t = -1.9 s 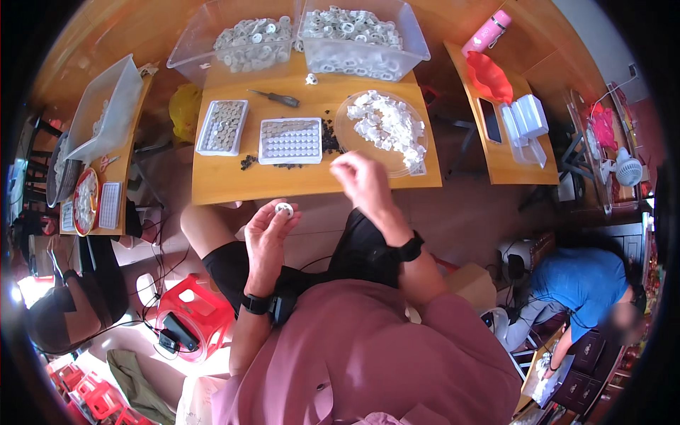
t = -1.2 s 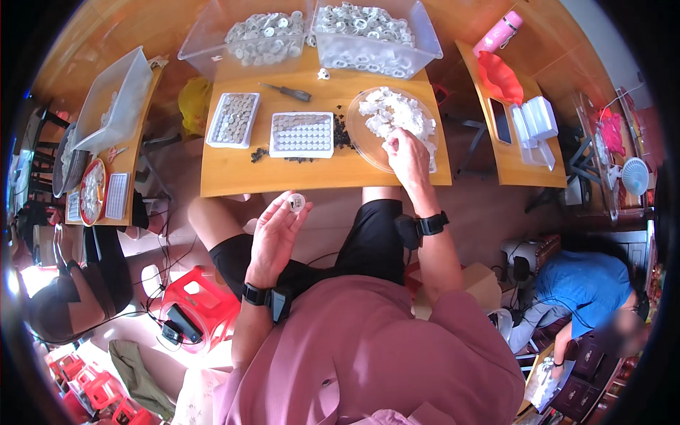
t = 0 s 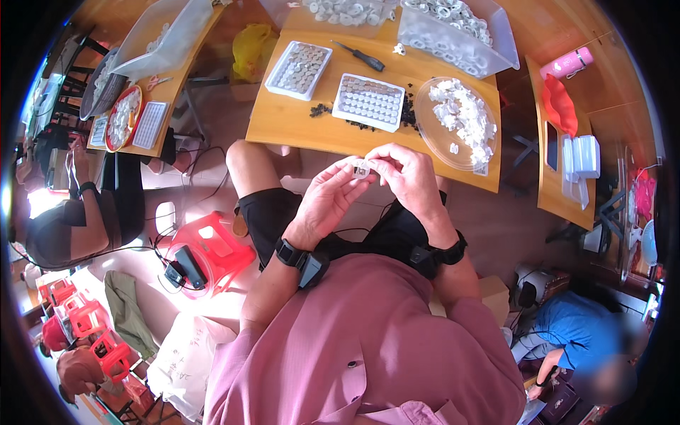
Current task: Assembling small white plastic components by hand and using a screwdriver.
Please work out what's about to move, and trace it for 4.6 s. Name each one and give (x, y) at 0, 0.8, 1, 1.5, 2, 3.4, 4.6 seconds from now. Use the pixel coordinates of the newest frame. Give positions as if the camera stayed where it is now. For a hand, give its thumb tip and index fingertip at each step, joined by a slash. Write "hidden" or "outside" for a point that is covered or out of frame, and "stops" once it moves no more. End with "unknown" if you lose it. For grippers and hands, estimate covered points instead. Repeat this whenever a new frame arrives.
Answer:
left hand: (348, 167)/(361, 161) (350, 168)/(360, 159) (356, 169)/(363, 159) (357, 169)/(362, 160) (358, 169)/(363, 157) (349, 166)/(347, 158) (330, 176)/(334, 175)
right hand: (374, 160)/(372, 158) (370, 168)/(370, 164) (370, 167)/(369, 162) (371, 169)/(369, 165) (371, 167)/(371, 161) (368, 168)/(369, 165) (407, 53)/(401, 42)

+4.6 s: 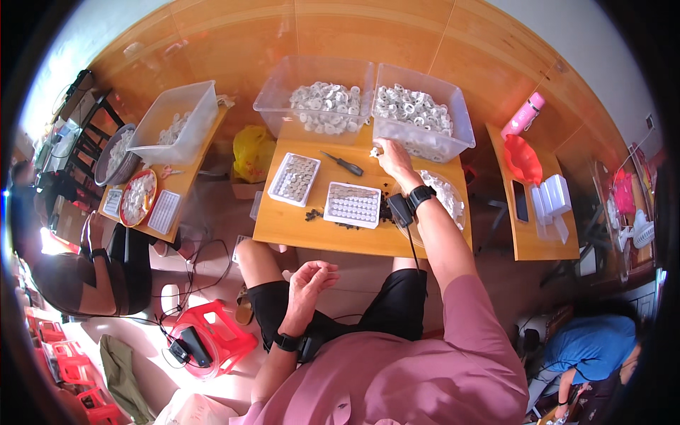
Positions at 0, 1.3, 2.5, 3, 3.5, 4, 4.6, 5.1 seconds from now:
round white plastic housing: (376, 151) (341, 258) (331, 256) stops
silver button battery: hidden hidden hidden (351, 223) (337, 252) hidden hidden hidden
left hand: (325, 269)/(328, 268) (332, 263)/(338, 247) (320, 262)/(327, 245) stops
right hand: (382, 153)/(376, 143) (353, 261)/(354, 254) (372, 203)/(369, 198) (358, 224)/(356, 221) (345, 254)/(343, 253) (345, 256)/(345, 257) (375, 201)/(368, 189) (371, 200)/(369, 197)

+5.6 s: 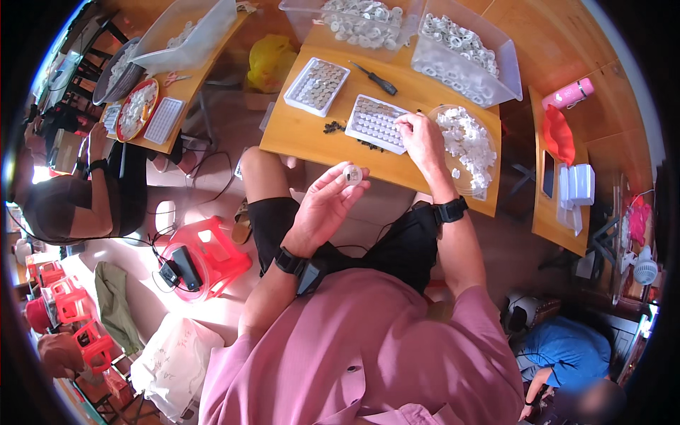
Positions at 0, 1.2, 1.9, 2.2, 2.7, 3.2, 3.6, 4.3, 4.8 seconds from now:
round white plastic housing: (353, 174) (353, 174) (355, 179) (360, 184) (360, 187) (368, 185) (362, 184) (371, 189) (369, 190)
small white plastic cover: (455, 173) (455, 173) (455, 173) (455, 173) (455, 173) (458, 175) (446, 175) (418, 175) (373, 188)
silver button battery: (396, 124) (356, 173) hidden hidden hidden hidden hidden hidden hidden
left hand: (340, 178)/(351, 162) (341, 177)/(352, 166) (347, 180)/(357, 170) (350, 183)/(362, 175) (356, 189)/(362, 176) (352, 184)/(365, 173) (350, 182)/(364, 171) (359, 187)/(371, 180) (360, 187)/(372, 181)
right hand: (405, 125)/(401, 122) (365, 174)/(365, 172) (365, 176)/(368, 175) (365, 181)/(366, 174) (372, 184)/(372, 183) (460, 174)/(460, 171) (458, 173)/(461, 169) (422, 173)/(421, 171) (380, 188)/(379, 185)

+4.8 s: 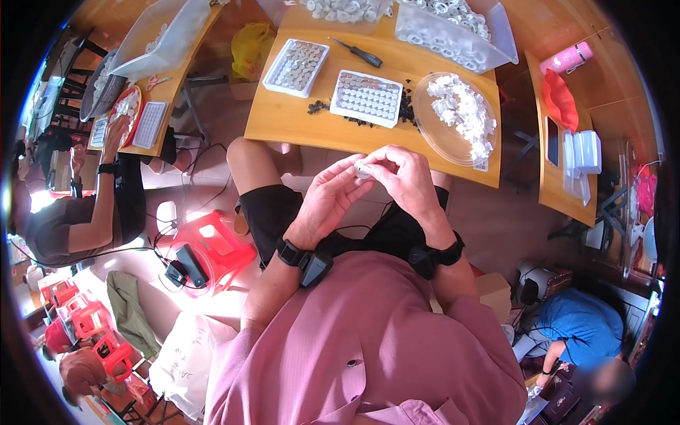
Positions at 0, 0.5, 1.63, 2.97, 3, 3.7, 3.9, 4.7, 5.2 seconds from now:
round white plastic housing: (361, 169) (361, 168) (361, 165) (365, 158) (365, 160) (361, 170) (374, 158) hidden hidden
small white plastic cover: (362, 167) (361, 166) (361, 164) (367, 153) (366, 156) (361, 170) (374, 158) hidden hidden
left hand: (351, 167)/(364, 159) (350, 166)/(363, 158) (357, 165)/(365, 153) (354, 162)/(353, 154) (353, 164)/(352, 156) (344, 165)/(348, 160) (291, 163)/(294, 159) (243, 172)/(250, 171) (234, 164)/(245, 165)
right hand: (372, 166)/(370, 163) (371, 167)/(371, 164) (370, 165)/(370, 159) (374, 169)/(377, 167) (373, 169)/(376, 168) (368, 169)/(370, 164) (377, 144)/(376, 141) (468, 103)/(467, 103) (490, 139)/(490, 139)

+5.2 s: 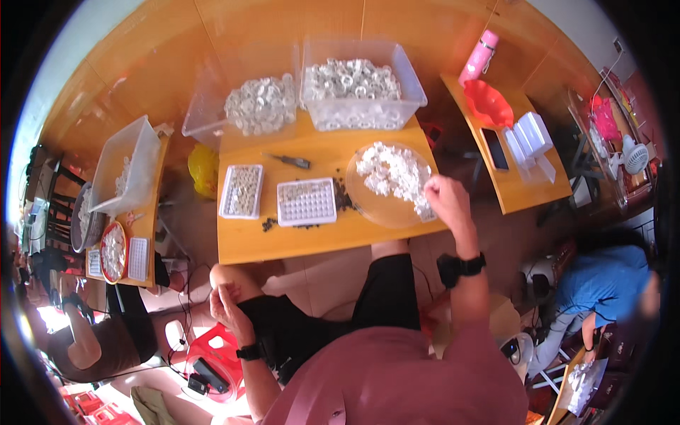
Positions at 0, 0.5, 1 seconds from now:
right hand: (430, 188)/(430, 187) (405, 173)/(405, 170) (376, 99)/(377, 89)

